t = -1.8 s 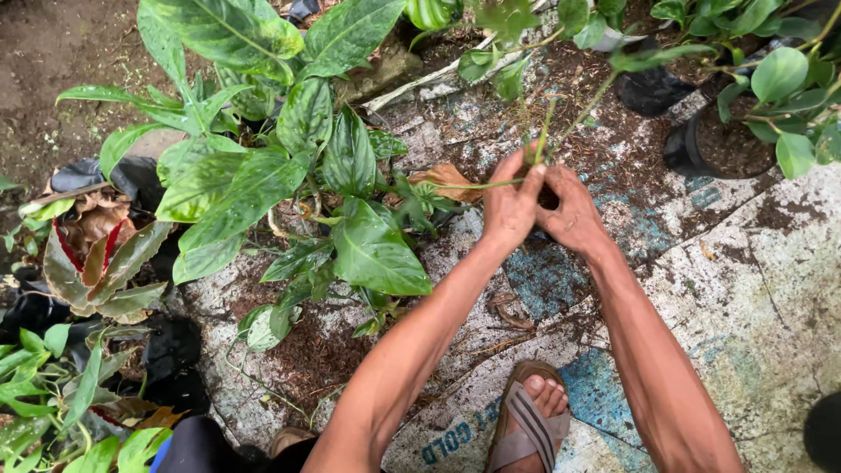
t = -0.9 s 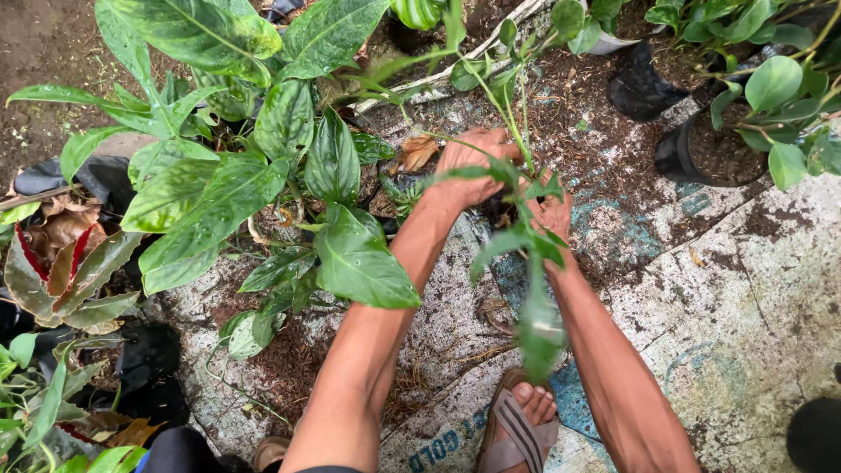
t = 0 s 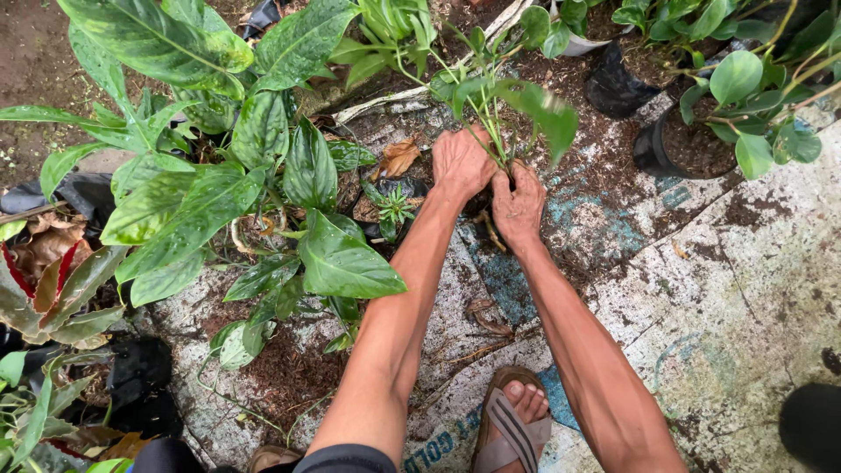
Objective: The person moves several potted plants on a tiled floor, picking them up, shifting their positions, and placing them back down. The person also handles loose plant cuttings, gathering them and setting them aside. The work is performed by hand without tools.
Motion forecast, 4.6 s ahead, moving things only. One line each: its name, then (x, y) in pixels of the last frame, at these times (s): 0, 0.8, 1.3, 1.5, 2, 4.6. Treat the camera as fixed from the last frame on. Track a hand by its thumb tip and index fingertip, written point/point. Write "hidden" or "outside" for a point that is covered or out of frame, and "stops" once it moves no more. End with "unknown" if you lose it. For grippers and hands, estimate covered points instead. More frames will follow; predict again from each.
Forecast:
lobed-leaf plant in black polybag: (490, 197) (529, 215) (511, 221) (513, 208) (527, 116) hidden
oval-leaf plant in small black polybag: (463, 81) (463, 81) (463, 81) (463, 81) hidden (526, 58)
left hand: (494, 144)/(484, 148) (552, 246)/(566, 160) (515, 174)/(517, 156) (525, 163)/(530, 150) (549, 83)/(549, 72) outside
right hand: (498, 167)/(501, 169) (516, 223)/(523, 206) (525, 234)/(531, 194) (548, 206)/(542, 186) (537, 96)/(536, 92) (517, 69)/(557, 60)

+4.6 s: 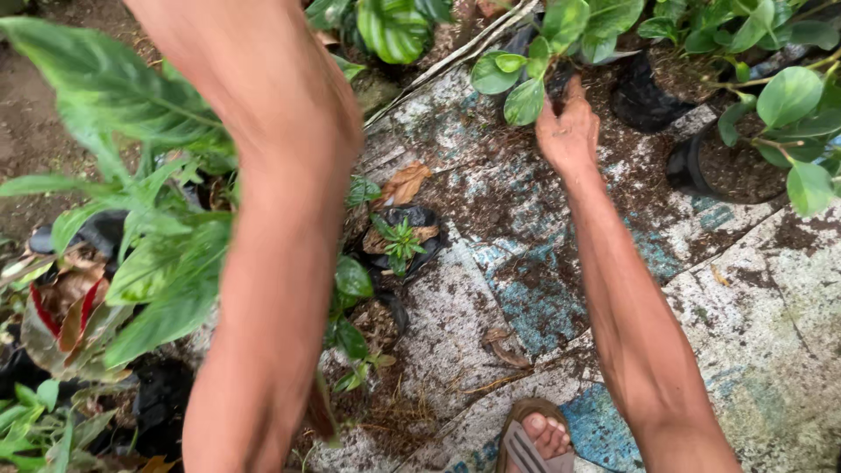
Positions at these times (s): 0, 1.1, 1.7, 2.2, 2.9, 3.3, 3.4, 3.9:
small rosette plant in black polybag: (402, 242) (496, 245) (501, 249) (486, 261) (325, 115) outside (12, 163) (159, 84)
oval-leaf plant in small black polybag: (541, 81) (504, 99) (504, 99) (504, 99) hidden hidden hidden hidden
left hand: outside (435, 383)/(448, 357) (456, 239)/(459, 215) (440, 238)/(439, 214) (404, 446)/(422, 398) (387, 395)/(409, 342) (379, 389)/(400, 340) (327, 338)/(344, 300)
right hand: (535, 86)/(580, 72) (541, 233)/(527, 213) (547, 234)/(537, 218) (534, 246)/(515, 227) (397, 116)/(383, 104) outside (11, 88)/(21, 77) (188, 11)/(190, 6)

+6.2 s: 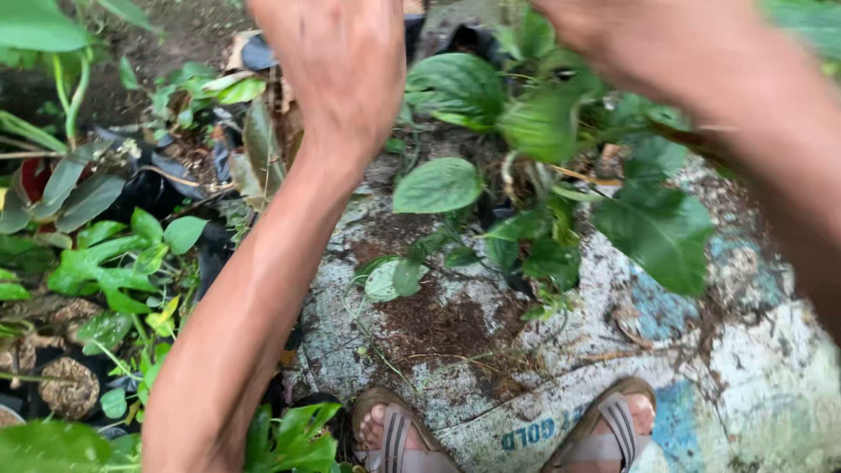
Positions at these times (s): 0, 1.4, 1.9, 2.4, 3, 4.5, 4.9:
small wilted seedling in black polybag: hidden (726, 261) (665, 230) (689, 237) (684, 237) (684, 255) (697, 248)
left hand: outside (490, 275)/(553, 252) (759, 404)/(802, 364) (748, 428)/(778, 393) (655, 272)/(633, 227) (686, 268)/(674, 224) (695, 264)/(673, 221)
right hand: (600, 38)/(609, 52) (750, 271)/(754, 253) (695, 252)/(690, 238) (716, 254)/(699, 252) (699, 262)/(710, 247) (713, 260)/(721, 244) (727, 257)/(732, 247)

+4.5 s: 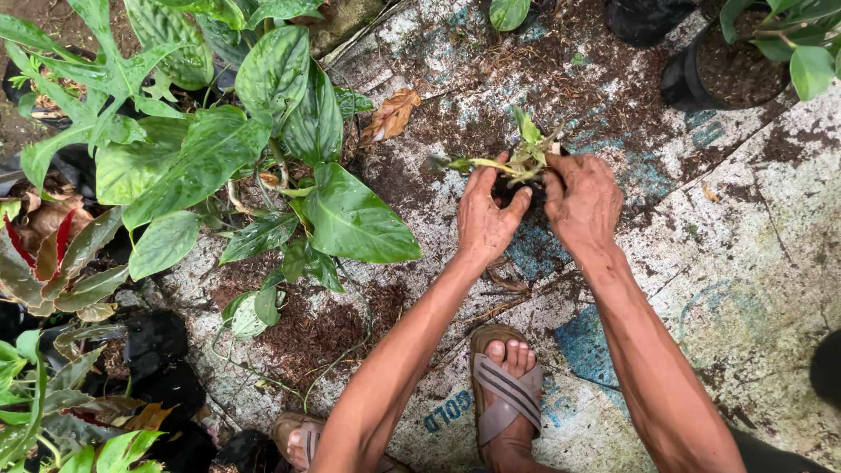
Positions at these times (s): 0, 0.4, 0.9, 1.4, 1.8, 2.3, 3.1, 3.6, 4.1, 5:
small wilted seedling in black polybag: (522, 181) (532, 170) (525, 181) (524, 173) (530, 169) (587, 38) stops
large-leaf philodendron in black polybag: (305, 256) (305, 256) (305, 256) (305, 256) (305, 256) (305, 256) (305, 256) (305, 256) (345, 230) (457, 227)
dry brown leaf: (392, 114) (392, 114) (392, 114) (392, 114) (392, 114) (392, 114) (390, 139) (335, 336) stops
left hand: (524, 194)/(501, 154) (530, 187)/(500, 151) (524, 182)/(505, 147) (517, 180)/(506, 146) (525, 173)/(507, 141) (538, 168)/(525, 138) (438, 253)/(451, 228) (267, 225)/(324, 198) (289, 232)/(293, 155) (288, 157)/(307, 120)
right hand: (551, 175)/(552, 156) (565, 166)/(566, 153) (550, 178)/(545, 167) (549, 180)/(543, 163) (551, 166)/(559, 140) (614, 42)/(641, 21) (424, 144)/(404, 127) (386, 245)/(390, 220) (392, 210)/(391, 188) (497, 223)/(473, 200)

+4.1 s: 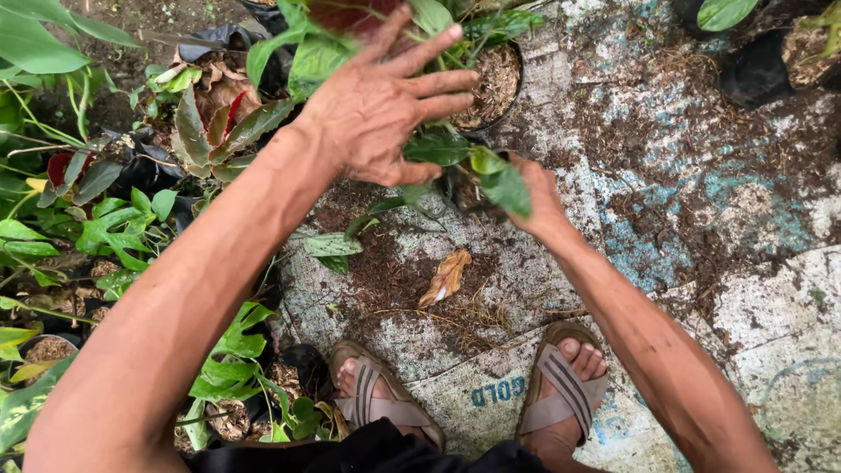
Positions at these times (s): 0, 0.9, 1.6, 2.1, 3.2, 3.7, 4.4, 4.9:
large-leaf philodendron in black polybag: (476, 187) (578, 219) (563, 204) (573, 199) (571, 200) (567, 204) (619, 236) (668, 207)
left hand: (438, 170)/(466, 96) (482, 93)/(513, 61) (479, 96)/(469, 68) (494, 188)/(528, 185) (390, 135)/(382, 130) (333, 145)/(350, 141) (309, 92)/(321, 75) (327, 112)/(339, 106)
right hand: (509, 184)/(510, 163) (616, 228)/(595, 197) (589, 143)/(585, 103) (536, 98)/(533, 98) (577, 100)/(558, 92) (547, 184)/(537, 147) (624, 231)/(607, 190) (633, 205)/(622, 181)

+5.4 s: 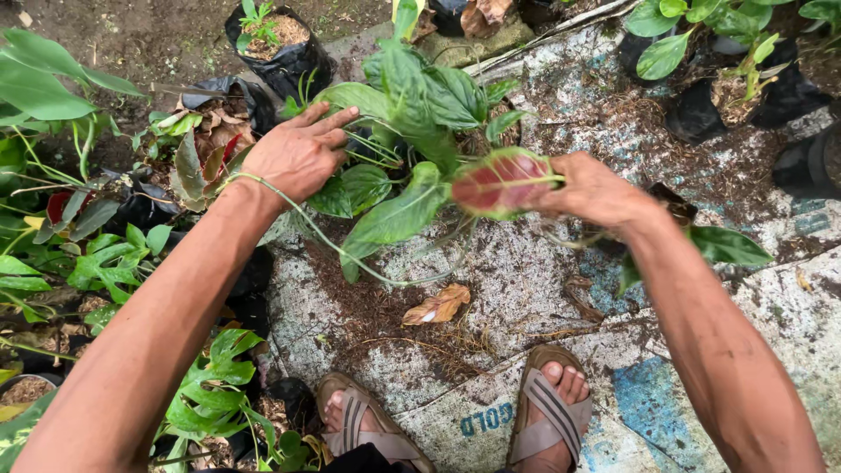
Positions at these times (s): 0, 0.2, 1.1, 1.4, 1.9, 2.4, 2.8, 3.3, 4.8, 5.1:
large-leaf philodendron in black polybag: (644, 226) (635, 234) (651, 222) (654, 245) (653, 220) (657, 224) (642, 216) (586, 112) (586, 90) (597, 95)
left hand: (328, 161)/(339, 156) (323, 157)/(329, 153) (571, 142)/outside unknown
right hand: (540, 214)/(529, 200) (630, 187)/(604, 198) (626, 125)/(591, 122) (587, 250)/(532, 221) (684, 96)/(704, 64) (647, 109)/(674, 65) (651, 86)/(677, 56) unknown

